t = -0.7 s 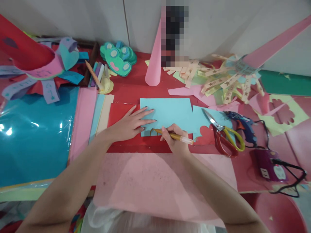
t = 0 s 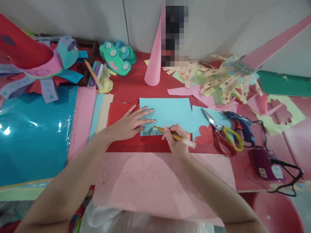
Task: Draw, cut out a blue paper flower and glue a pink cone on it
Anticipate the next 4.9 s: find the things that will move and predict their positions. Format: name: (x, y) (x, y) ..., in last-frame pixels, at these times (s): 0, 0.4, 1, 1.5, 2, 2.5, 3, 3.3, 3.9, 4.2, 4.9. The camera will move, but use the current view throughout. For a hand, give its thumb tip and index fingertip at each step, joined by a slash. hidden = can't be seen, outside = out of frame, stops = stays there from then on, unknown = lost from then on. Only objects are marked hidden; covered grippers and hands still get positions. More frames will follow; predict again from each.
yellow marker pen: (175, 137) (175, 134) (172, 136) (173, 135) (175, 135) (176, 136) (177, 136) (179, 136) (185, 125) (182, 126) (180, 127)
right hand: (166, 127)/(170, 135) (162, 126)/(168, 134) (159, 131)/(162, 139) (160, 128)/(164, 135) (162, 128)/(166, 135) (164, 126)/(167, 135) (167, 125)/(171, 135) (170, 125)/(174, 137) (171, 117)/(177, 127) (169, 119)/(175, 128) (166, 121)/(171, 130)

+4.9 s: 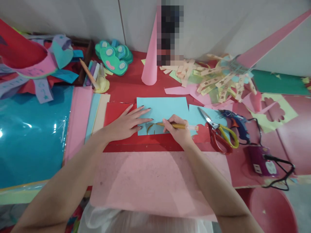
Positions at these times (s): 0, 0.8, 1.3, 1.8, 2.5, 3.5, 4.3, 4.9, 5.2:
yellow marker pen: (177, 126) (178, 126) (175, 127) (175, 127) (177, 127) (184, 126) (183, 126) (183, 128) (188, 128)
right hand: (163, 120)/(168, 129) (165, 119)/(170, 129) (161, 121)/(166, 129) (161, 122)/(165, 129) (164, 120)/(170, 129) (170, 117)/(176, 129) (170, 118)/(176, 129) (171, 120)/(178, 129) (174, 120)/(180, 130)

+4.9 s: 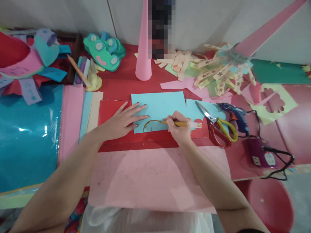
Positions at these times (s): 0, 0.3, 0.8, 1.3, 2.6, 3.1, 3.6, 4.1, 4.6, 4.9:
yellow marker pen: (180, 124) (185, 124) (181, 126) (183, 127) (189, 123) (185, 129) (186, 130) (187, 130) (188, 129) (192, 123)
right hand: (167, 116)/(175, 125) (170, 117)/(177, 126) (167, 117)/(174, 127) (171, 118)/(178, 128) (174, 113)/(179, 124) (170, 119)/(178, 129) (171, 120)/(180, 130) (172, 122)/(181, 132) (172, 121)/(180, 132) (176, 114)/(182, 125)

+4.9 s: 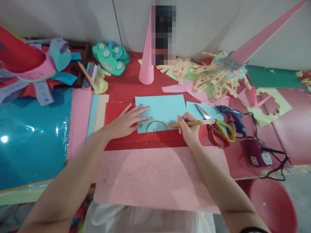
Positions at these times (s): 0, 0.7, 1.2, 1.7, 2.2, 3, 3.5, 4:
light blue paper sheet: (161, 113) (161, 113) (161, 113) (161, 113) (161, 113) (163, 115) (175, 116) (171, 121)
yellow marker pen: (192, 124) (154, 111) (153, 118) (157, 108) (176, 85) (179, 97) (203, 109) (216, 106)
left hand: (139, 123)/(150, 120) (139, 127)/(145, 120) (139, 129)/(140, 125) (138, 128)/(139, 127) (138, 122)/(139, 125) (137, 124)/(145, 119) (140, 113)/(143, 103) (145, 119)/(147, 108)
right hand: (177, 115)/(182, 126) (137, 114)/(149, 119) (138, 121)/(151, 124) (145, 104)/(152, 113) (179, 75)/(166, 81) (167, 102)/(172, 98) (188, 110)/(192, 108) (204, 96)/(205, 94)

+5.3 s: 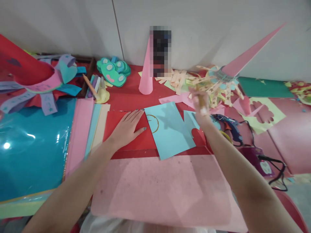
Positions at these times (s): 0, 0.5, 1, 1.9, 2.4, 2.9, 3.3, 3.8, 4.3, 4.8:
light blue paper sheet: (170, 129) (170, 129) (170, 129) (169, 137) (171, 143) (170, 142) (170, 142) (170, 141) (179, 134) (175, 144)
yellow marker pen: hidden (190, 106) (192, 104) (185, 111) (183, 116) (184, 115) (186, 114) (186, 114) (202, 121) (194, 130)
left hand: (145, 127)/(144, 111) (141, 122)/(143, 109) (125, 109)/(137, 105) (146, 128)/(147, 113) (140, 123)/(145, 111) (143, 126)/(142, 120) (142, 127)/(140, 121) (143, 125)/(143, 125) (140, 118)/(141, 116) (152, 130)/(151, 118)

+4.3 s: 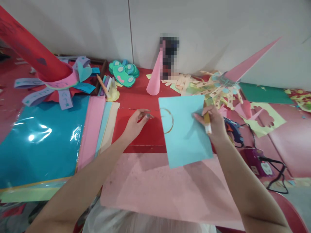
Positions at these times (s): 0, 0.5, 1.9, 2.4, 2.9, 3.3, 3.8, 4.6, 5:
light blue paper sheet: (186, 130) (180, 141) stops
yellow marker pen: (207, 120) (199, 128) (176, 116) (175, 117) (175, 117) (176, 117) (176, 118) (177, 119) (180, 116)
left hand: (149, 115)/(149, 114) (159, 127)/(159, 116) (151, 126)/(155, 118) (152, 126)/(157, 121) stops
right hand: (192, 116)/(203, 116) (190, 126)/(198, 125) (167, 111)/(171, 119) (166, 112)/(170, 118) (166, 113)/(169, 119) (167, 112)/(170, 118) (167, 112)/(170, 119) (167, 113)/(172, 120) (170, 110)/(172, 116)

